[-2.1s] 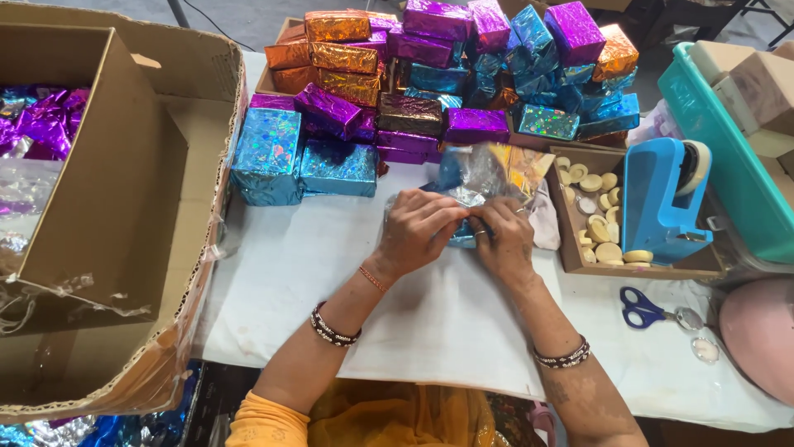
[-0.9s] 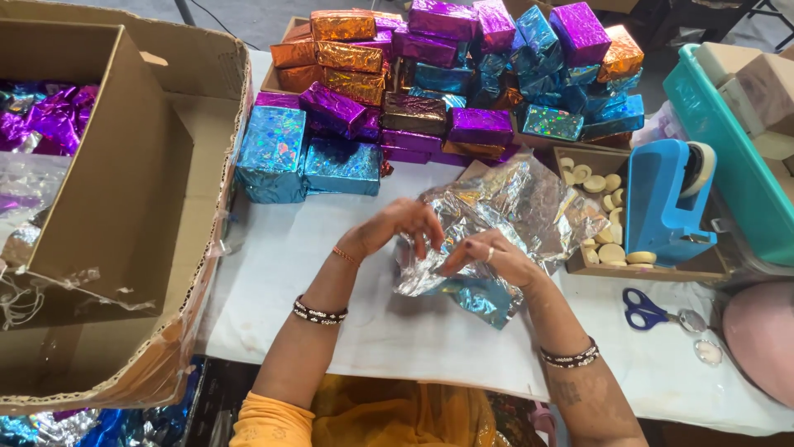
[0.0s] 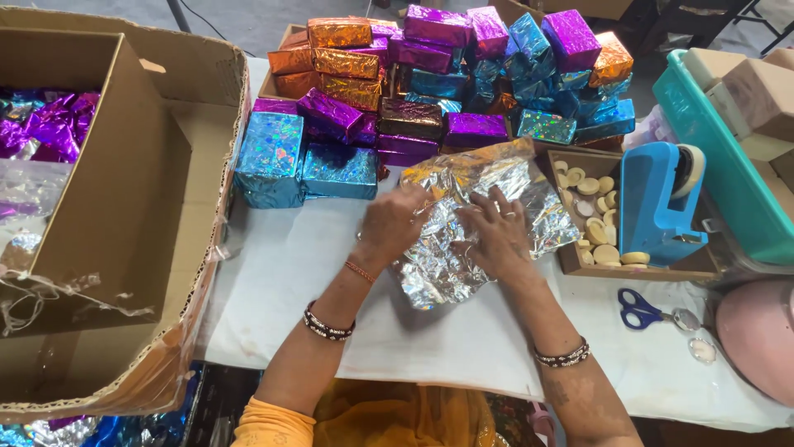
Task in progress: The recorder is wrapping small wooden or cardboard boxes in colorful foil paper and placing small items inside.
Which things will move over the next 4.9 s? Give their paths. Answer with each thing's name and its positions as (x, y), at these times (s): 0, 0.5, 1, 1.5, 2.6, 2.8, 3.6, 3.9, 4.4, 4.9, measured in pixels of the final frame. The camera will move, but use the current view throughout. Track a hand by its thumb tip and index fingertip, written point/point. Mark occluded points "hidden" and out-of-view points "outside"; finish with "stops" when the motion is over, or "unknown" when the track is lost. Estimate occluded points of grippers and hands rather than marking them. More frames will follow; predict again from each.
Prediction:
blue and silver foil sheet: (478, 221) (439, 209) (417, 214) (423, 188) (423, 210) (413, 211) (435, 218) (439, 210) (436, 215) (428, 228)
small plain brown box: hidden hidden hidden hidden (513, 177) (487, 194) (474, 195) (492, 202) (497, 180) (469, 194)
left hand: (426, 208)/(429, 192) (414, 238)/(403, 198) (464, 275)/(454, 202) (428, 200)/(432, 183) (453, 282)/(470, 247) (445, 265)/(450, 256) (427, 257)/(451, 256) (433, 226)/(418, 235) (466, 267)/(469, 225) (470, 274)/(471, 246)
right hand: (454, 246)/(462, 210) (530, 196)/(533, 179) (481, 216)/(486, 196) (489, 216)/(520, 179) (496, 209)/(546, 188) (472, 226)/(522, 198) (470, 226)/(502, 193) (487, 224)/(517, 196) (492, 211)/(525, 186) (470, 225)/(498, 194)

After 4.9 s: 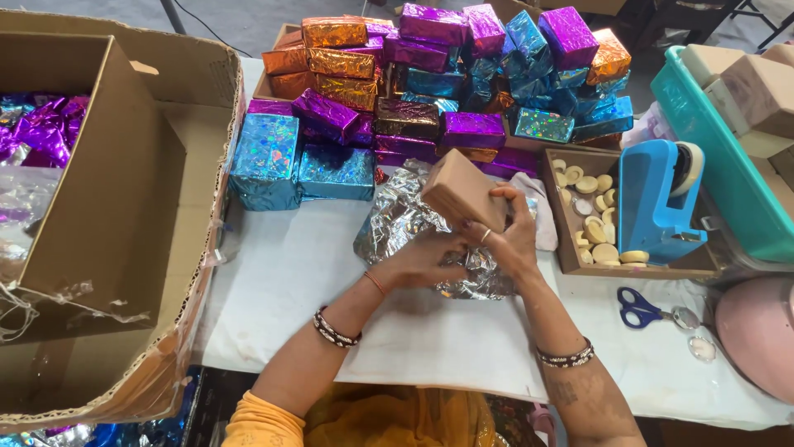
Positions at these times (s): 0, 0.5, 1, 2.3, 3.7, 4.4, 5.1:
blue and silver foil sheet: (424, 230) (440, 223) (438, 231) (456, 234) (456, 234) (454, 231) (457, 226)
small plain brown box: (465, 195) (498, 195) (486, 184) (453, 219) (458, 222) (454, 212) (458, 211)
left hand: (466, 275)/(468, 247) (387, 216)/(393, 205) (449, 280)/(454, 221) (439, 242)/(441, 193) (436, 221)/(427, 191) (465, 282)/(463, 261) (457, 238)/(443, 227)
right hand: (466, 226)/(493, 194) (488, 219)/(522, 192) (484, 215)/(514, 184) (461, 248)/(474, 211) (481, 215)/(496, 208) (463, 242)/(459, 207) (458, 250)/(465, 215)

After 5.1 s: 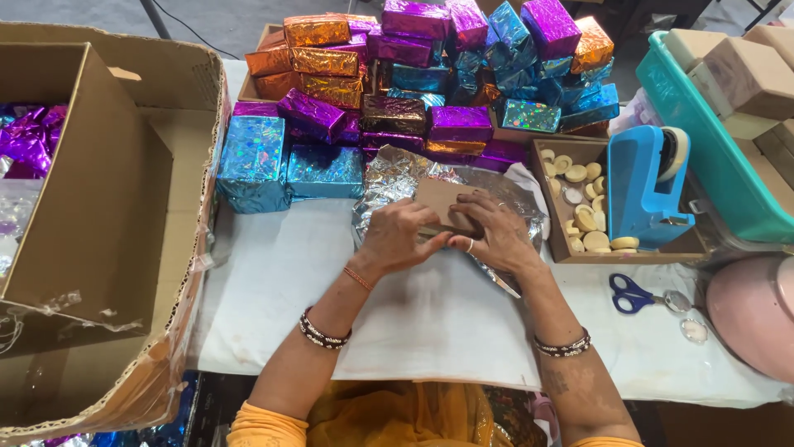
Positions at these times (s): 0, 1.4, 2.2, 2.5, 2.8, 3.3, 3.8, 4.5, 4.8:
left hand: (446, 232)/(432, 222) (420, 204)/(418, 204) (429, 227)/(426, 203) (432, 234)/(418, 184) (435, 228)/(430, 180) (437, 234)/(435, 189) (432, 259)/(429, 201) (389, 249)/(385, 250) (378, 239)/(373, 237)
right hand: (448, 244)/(454, 209) (485, 213)/(480, 204) (485, 199)/(488, 195) (485, 201)/(488, 197) (489, 202)/(489, 195) (467, 245)/(473, 194) (502, 212)/(499, 206) (441, 253)/(451, 225) (453, 234)/(455, 222)

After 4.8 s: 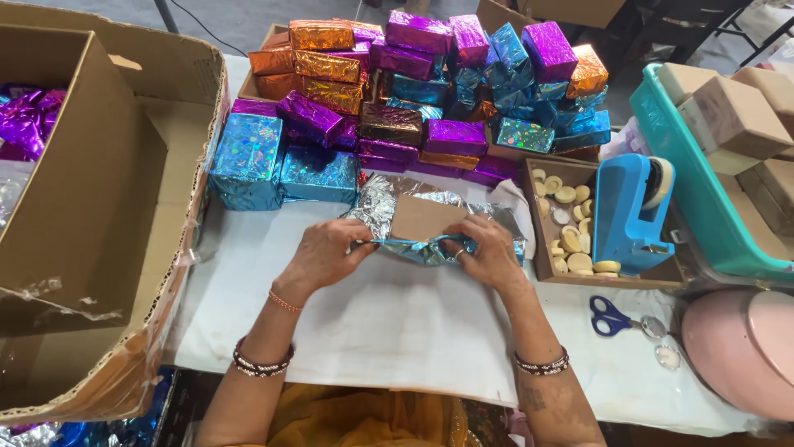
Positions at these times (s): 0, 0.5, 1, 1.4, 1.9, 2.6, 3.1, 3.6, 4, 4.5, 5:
small plain brown box: (428, 221) (445, 214) (442, 211) (441, 215) (443, 214) (444, 212) (449, 214) (449, 212) (441, 210) (434, 228) (436, 232)
left hand: (372, 247)/(366, 244) (436, 230)/(433, 200) (434, 227)/(426, 218) (434, 216)/(427, 215) (431, 208)/(425, 207) (424, 195)/(424, 192) (432, 197)/(427, 193) (432, 191)/(434, 191) (428, 223)/(422, 215) (407, 203)/(409, 194) (400, 196)/(397, 197)
right hand: (446, 246)/(449, 234) (467, 224)/(475, 219) (467, 217)/(470, 209) (457, 221)/(457, 216) (459, 217)/(464, 215) (439, 231)/(441, 223) (441, 233)/(442, 224) (442, 233)/(442, 223) (455, 216)/(463, 197) (437, 244)/(446, 204) (441, 256)/(442, 218)

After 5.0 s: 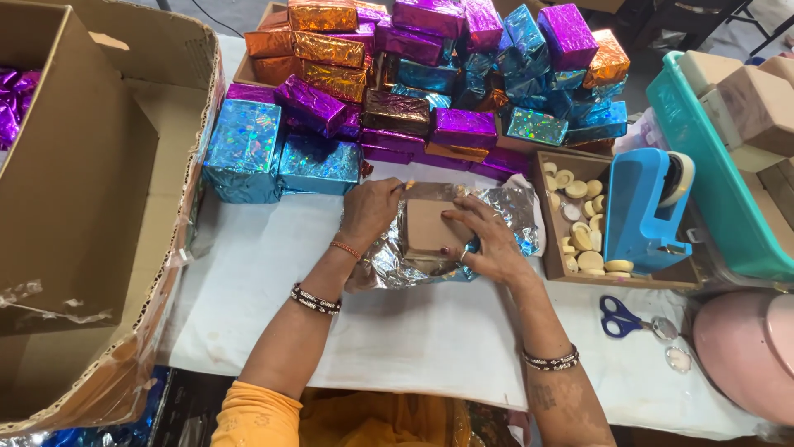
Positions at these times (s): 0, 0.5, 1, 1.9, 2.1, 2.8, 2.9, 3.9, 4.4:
left hand: (402, 189)/(398, 190) (447, 227)/(438, 222) (456, 257)/(438, 247) (444, 246)/(434, 236) (440, 243)/(435, 229) (421, 203)/(418, 193) (435, 199)/(437, 177) (448, 218)/(442, 218) (445, 227)/(437, 221)
right hand: (444, 254)/(446, 214) (445, 258)/(445, 214) (515, 195)/(518, 215) (451, 240)/(454, 218) (451, 237)/(458, 225) (453, 232)/(462, 221) (452, 233)/(464, 214) (450, 234)/(455, 211) (454, 227)/(461, 219)

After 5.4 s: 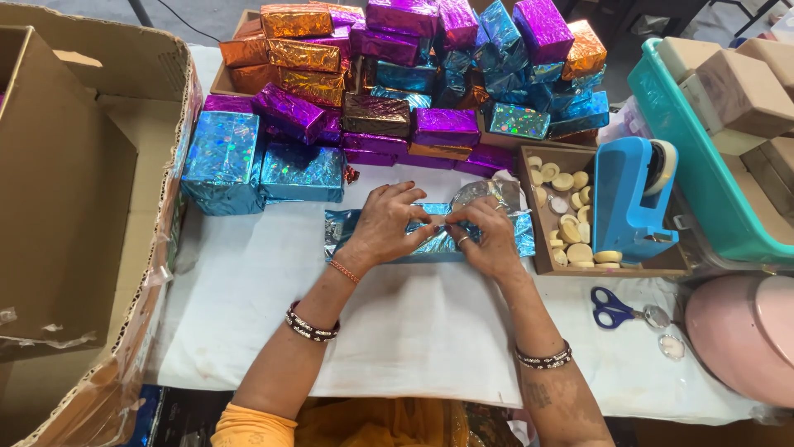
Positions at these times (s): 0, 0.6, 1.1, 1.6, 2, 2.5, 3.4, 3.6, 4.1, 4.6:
small plain brown box: (438, 222) (435, 220) (439, 214) (441, 212) (439, 211) (438, 210) (440, 203) (440, 203) (432, 214) (425, 225)
left hand: (432, 228)/(425, 219) (423, 226)/(417, 224) (422, 226)/(414, 223) (430, 221)/(426, 220) (429, 222)/(427, 220) (427, 217)/(428, 216) (429, 206)/(425, 203) (429, 209)/(420, 201) (429, 231)/(428, 225) (398, 200)/(387, 165)
right hand: (453, 232)/(452, 220) (452, 226)/(456, 222) (452, 224)/(456, 223) (456, 222)/(457, 208) (444, 224)/(447, 216) (442, 225)/(443, 221) (453, 219)/(458, 197) (451, 219)/(462, 211) (445, 229)/(444, 208) (436, 247)/(436, 218)

